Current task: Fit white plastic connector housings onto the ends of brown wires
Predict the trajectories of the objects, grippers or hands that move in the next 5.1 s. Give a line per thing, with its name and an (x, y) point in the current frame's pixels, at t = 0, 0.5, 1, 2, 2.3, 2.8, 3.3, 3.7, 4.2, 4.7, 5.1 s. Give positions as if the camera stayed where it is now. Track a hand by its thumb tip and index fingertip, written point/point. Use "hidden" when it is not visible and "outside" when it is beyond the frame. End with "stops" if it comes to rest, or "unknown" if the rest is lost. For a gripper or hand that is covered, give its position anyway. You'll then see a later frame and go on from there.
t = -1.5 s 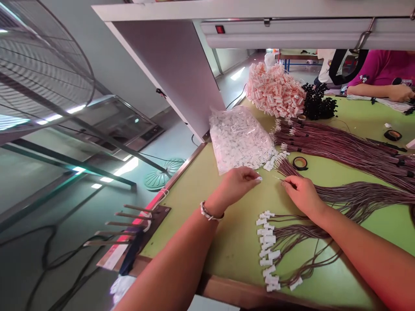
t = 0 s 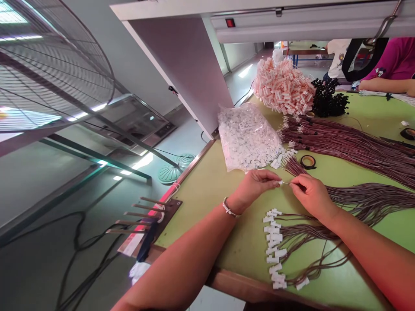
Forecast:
white connector housing: (281, 182) (286, 188) (276, 205) (273, 202) (273, 202) (273, 202) (273, 202) (273, 202) (273, 202) (273, 202) hidden
white connector housing: hidden hidden (262, 175) (262, 175) (263, 175) (277, 179) (281, 180) (280, 182) (282, 185) (283, 189) (274, 201)
left hand: (281, 184)/(281, 182) (288, 189)/(284, 186) (273, 204)/(281, 209) (259, 166)/(260, 162) (263, 176)/(267, 177) (278, 179)/(280, 177) (282, 182)/(282, 179) (282, 185)/(284, 183) (287, 188)/(285, 186) (288, 192)/(289, 190) (277, 187)/(275, 190)
right hand: (293, 185)/(291, 189) (290, 189)/(290, 194) (296, 183)/(297, 181) (284, 185)/(284, 185) (288, 183)/(288, 183) (290, 180)/(296, 187) (291, 180)/(297, 187) (288, 183)/(289, 188) (289, 185)/(295, 191) (290, 188)/(297, 193) (292, 177)/(292, 177)

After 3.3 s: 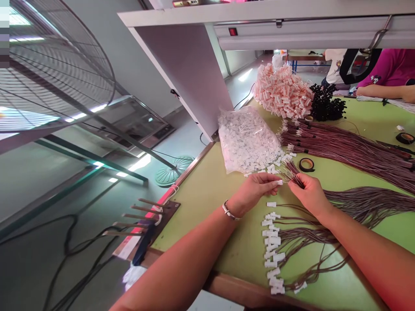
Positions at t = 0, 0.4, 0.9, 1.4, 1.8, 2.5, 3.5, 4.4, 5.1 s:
white connector housing: (279, 182) (279, 185) (280, 188) (282, 191) (272, 203) stops
left hand: (281, 185)/(281, 182) (281, 187)/(283, 185) (285, 191)/(284, 188) (286, 194)/(287, 192) (276, 189)/(274, 193) (278, 182)/(279, 182) (278, 179)/(278, 180) (281, 183)/(276, 186) (283, 184)/(283, 184)
right hand: (289, 183)/(295, 189) (286, 185)/(288, 190) (288, 187)/(294, 194) (289, 190)/(295, 196) (290, 179)/(291, 180) (294, 185)/(296, 186) (290, 181)/(297, 188) (289, 182)/(292, 188) (290, 181)/(292, 187)

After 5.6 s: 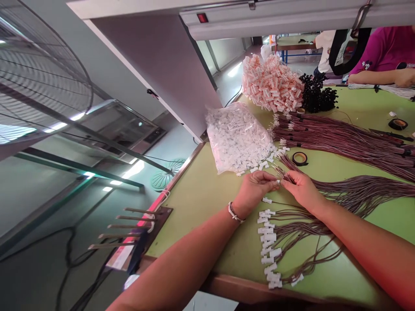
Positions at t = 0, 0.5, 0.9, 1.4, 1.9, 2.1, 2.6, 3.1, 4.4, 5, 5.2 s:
white connector housing: (278, 182) (270, 206) (265, 196) stops
white connector housing: hidden hidden hidden (254, 171) (269, 178) (271, 180) (274, 173) (272, 179) (280, 181) (268, 203) (267, 200)
left hand: (281, 184)/(277, 183) (278, 206)/(279, 207) (255, 170)/(257, 171) (255, 175)/(258, 174) (268, 178)/(265, 175) (272, 180)/(269, 178) (275, 182)/(274, 182) (273, 174)/(269, 180) (281, 183)/(276, 185) (272, 200)/(268, 201) (266, 171)/(265, 174)
right hand: (280, 181)/(283, 186) (285, 172)/(287, 178) (283, 179)/(287, 182) (285, 182)/(289, 184) (284, 184)/(288, 186) (284, 185)/(288, 186) (284, 181)/(289, 183) (283, 178)/(286, 182) (281, 181)/(286, 185) (286, 172)/(290, 176) (285, 173)/(284, 173)

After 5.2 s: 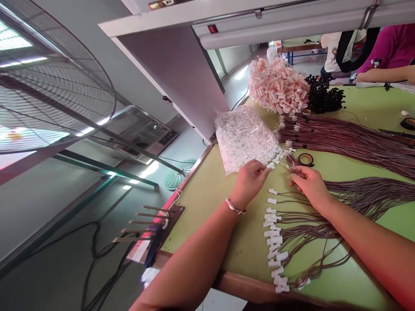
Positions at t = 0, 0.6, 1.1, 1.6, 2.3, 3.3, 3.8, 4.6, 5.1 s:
bunch of brown wires: (346, 187) (349, 188) (345, 188) (345, 189) (345, 189) (345, 188) (338, 188) (345, 188) (344, 188)
white connector housing: hidden (268, 171) (279, 183) (279, 184) (276, 179) (285, 184) (272, 196) stops
left hand: (271, 172)/(271, 175) (267, 174)/(270, 172) (280, 182)/(280, 182) (282, 181)/(280, 185) (275, 174)/(277, 176) (286, 185)/(285, 184) (253, 184)/(258, 187) (276, 180)/(274, 180) (278, 183)/(276, 178)
right hand: (290, 174)/(290, 174) (289, 179)/(295, 184) (289, 180)/(294, 188) (286, 180)/(291, 187) (292, 176)/(295, 181) (287, 181)/(292, 185) (288, 178)/(289, 179) (289, 182)/(293, 186) (290, 182)/(294, 187)

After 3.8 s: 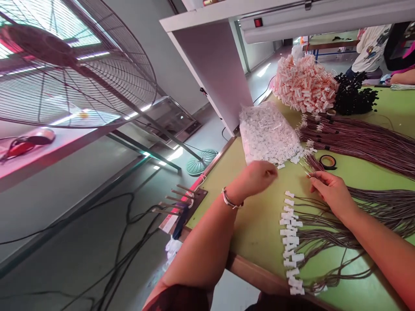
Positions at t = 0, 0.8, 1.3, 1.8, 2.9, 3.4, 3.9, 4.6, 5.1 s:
bunch of brown wires: (364, 196) (374, 197) stops
white connector housing: hidden (300, 176) (303, 178) (303, 182) (308, 185) (307, 185) (305, 199) (297, 196) (297, 196)
white connector housing: hidden hidden hidden hidden hidden hidden hidden (285, 169) (299, 181)
left hand: (275, 180)/(278, 183) (298, 178)/(294, 178) (300, 181)/(297, 177) (300, 185)/(302, 183) (308, 187)/(302, 187) (307, 188)/(302, 188) (302, 204)/(301, 204) (288, 171)/(288, 173) (300, 179)/(301, 180)
right hand: (310, 178)/(310, 180) (311, 182)/(314, 187) (312, 183)/(316, 188) (309, 184)/(312, 190) (307, 186)/(312, 193) (308, 186)/(311, 191) (311, 180)/(313, 187) (309, 182)/(313, 188) (308, 185)/(310, 191)

